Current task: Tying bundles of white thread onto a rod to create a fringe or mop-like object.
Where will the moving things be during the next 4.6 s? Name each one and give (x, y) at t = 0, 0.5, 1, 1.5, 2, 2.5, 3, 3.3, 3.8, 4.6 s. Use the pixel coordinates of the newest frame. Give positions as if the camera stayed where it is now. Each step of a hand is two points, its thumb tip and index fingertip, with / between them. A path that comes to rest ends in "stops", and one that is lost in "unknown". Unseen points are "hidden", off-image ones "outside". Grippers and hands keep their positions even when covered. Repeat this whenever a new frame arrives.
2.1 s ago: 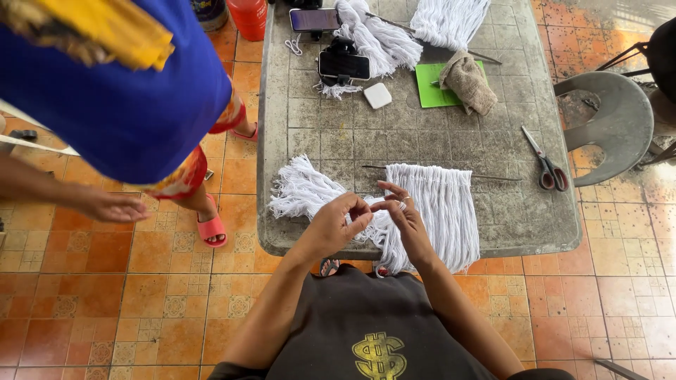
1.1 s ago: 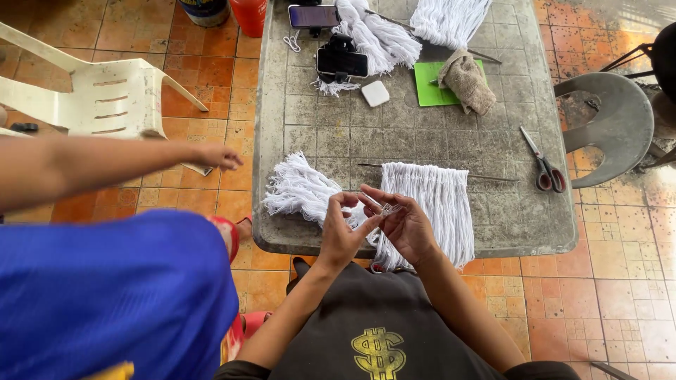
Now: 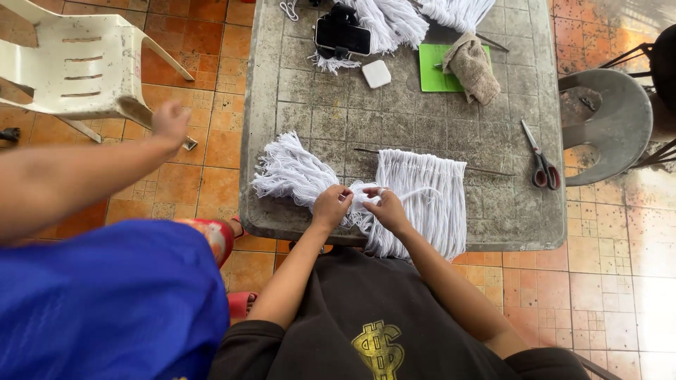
thin bunch of white thread strands: (386, 195) (376, 191) (381, 192) (526, 179) (438, 152) (385, 185) (388, 180) (403, 173) (420, 173) (407, 184)
left hand: (352, 196)/(350, 195) (354, 197)/(353, 197) (351, 200)/(353, 193) (354, 193)/(353, 189) (364, 152)/(379, 143) (356, 174)/(374, 190) (374, 184)/(369, 196) (352, 197)/(355, 211) (410, 176)/(403, 159) (391, 191)/(389, 192)
right hand: (363, 205)/(364, 192) (358, 197)/(357, 192) (378, 195)/(378, 193) (559, 171)/(554, 177) (439, 144)/(441, 148) (364, 194)/(371, 202) (375, 172)/(371, 178) (427, 151)/(418, 149) (399, 176)/(400, 186) (404, 178)/(396, 177)

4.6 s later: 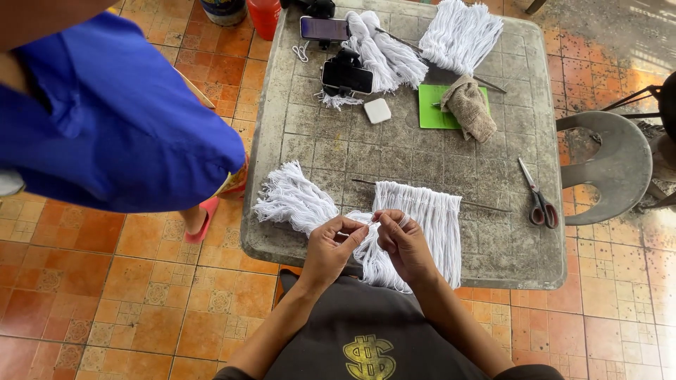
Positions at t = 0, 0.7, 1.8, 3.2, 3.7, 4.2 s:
thin bunch of white thread strands: (384, 223) (375, 225) (456, 206) (354, 211) (353, 230) (381, 220)
left hand: (367, 230)/(366, 230) (367, 228)/(368, 235) (298, 245)/(303, 243) (333, 231)/(334, 233) (349, 228)/(347, 226) (370, 250)/(363, 251)
right hand: (384, 216)/(377, 215) (371, 223)/(368, 225) (494, 179)/(492, 182) (346, 214)/(341, 213) (351, 236)/(352, 231) (368, 219)/(370, 218)

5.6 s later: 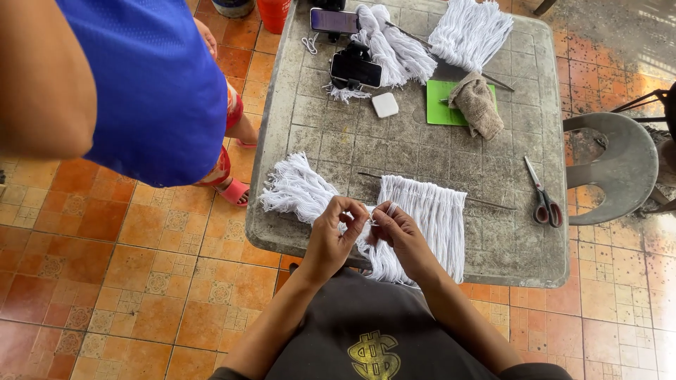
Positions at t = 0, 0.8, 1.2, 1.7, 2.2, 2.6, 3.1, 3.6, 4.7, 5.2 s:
thin bunch of white thread strands: (372, 218) (377, 213) (380, 214) (362, 221) (387, 218) (408, 225) (436, 208) (398, 218) (391, 202) (397, 213)
left hand: (365, 213)/(360, 215) (344, 206)/(340, 202) (351, 225)/(352, 224) (354, 216)/(352, 209) (380, 224)/(378, 213) (383, 242)/(381, 253) (350, 208)/(347, 209) (356, 203)/(353, 206) (354, 198)/(356, 202) (342, 195)/(346, 199)
right hand: (375, 212)/(372, 219) (373, 213)/(371, 211) (374, 213)/(367, 213) (356, 232)/(363, 233) (410, 203)/(371, 188) (449, 190)/(432, 187) (404, 203)/(399, 200) (351, 229)/(353, 220) (380, 207)/(377, 203) (391, 217)/(389, 210)

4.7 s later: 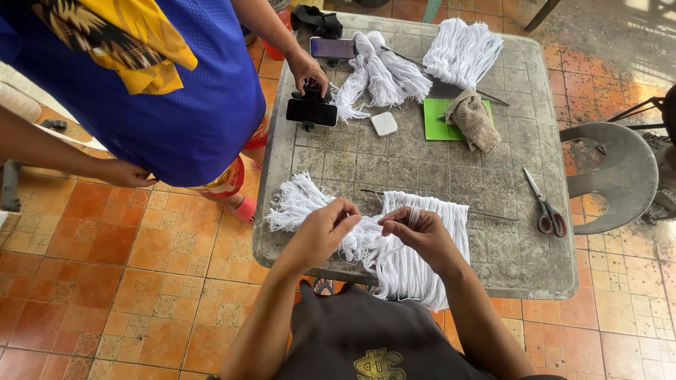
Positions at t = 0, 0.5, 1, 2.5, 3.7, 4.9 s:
thin bunch of white thread strands: (393, 220) (399, 230) (381, 215) (367, 258) (394, 210) (374, 238)
left hand: (357, 217)/(359, 220) (345, 214)/(350, 218) (345, 210)/(349, 214) (363, 242)/(356, 255) (346, 245)/(342, 227) (370, 227)/(371, 230)
right hand: (383, 225)/(379, 221) (394, 233)/(391, 227) (374, 225)/(372, 224) (363, 234)/(359, 234) (386, 205)/(379, 204) (377, 223)/(364, 218)

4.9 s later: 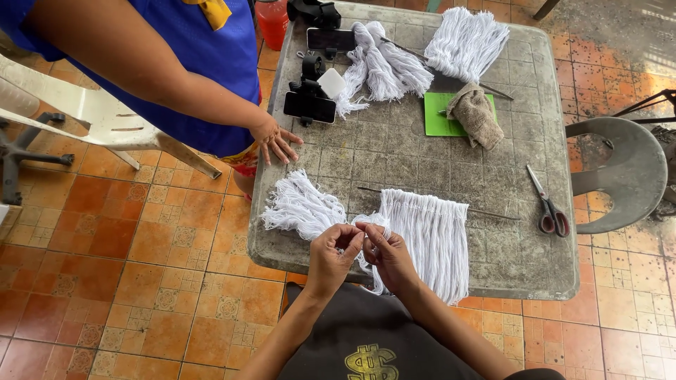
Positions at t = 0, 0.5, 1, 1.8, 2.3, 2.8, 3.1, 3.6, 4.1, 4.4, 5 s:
thin bunch of white thread strands: (367, 243) (368, 244) (465, 211) (381, 224) (361, 230) (365, 234) (381, 223) (371, 219) (366, 250) (366, 247) (390, 220)
left hand: (362, 232)/(362, 236) (362, 235)/(362, 237) (305, 235)/(312, 227) (347, 223)/(346, 225) (353, 240)/(355, 241) (354, 235)/(357, 233) (353, 238)/(355, 237) (359, 256)/(357, 255) (362, 236)/(367, 234) (365, 242)/(369, 238) (378, 249)/(369, 247)
right hand: (370, 226)/(357, 221) (372, 226)/(359, 222) (481, 189)/(477, 192) (377, 226)/(381, 217) (342, 239)/(342, 236) (360, 232)/(363, 227) (371, 227)/(370, 222) (363, 226)/(358, 222) (367, 251)/(366, 243) (365, 243)/(368, 232) (378, 221)/(379, 221)

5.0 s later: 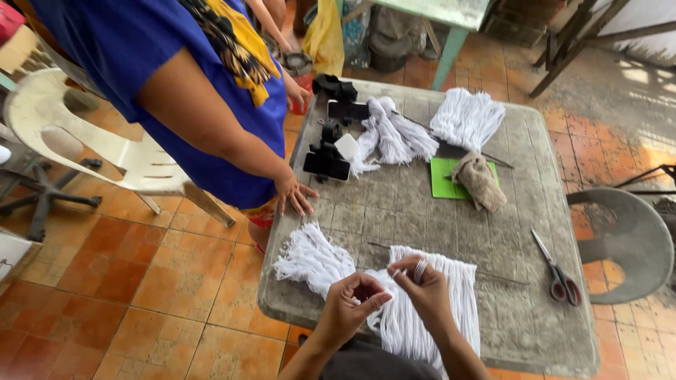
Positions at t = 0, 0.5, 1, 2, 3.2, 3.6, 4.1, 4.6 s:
thin bunch of white thread strands: (401, 272) (388, 282) (382, 281) (384, 288) (388, 297) (388, 300) (395, 300) (397, 302)
left hand: (390, 300)/(381, 297) (374, 279)/(370, 283) (382, 280)/(385, 272) (374, 278)/(375, 283) (362, 280)/(362, 288) (370, 286)/(369, 292) (368, 278)/(374, 278) (380, 299)/(381, 303)
right hand: (390, 273)/(390, 273) (379, 287)/(379, 289) (385, 276)/(385, 283) (396, 279)/(389, 285) (391, 296)/(383, 298) (378, 316)/(379, 302) (383, 300)/(384, 301) (390, 301)/(391, 300)

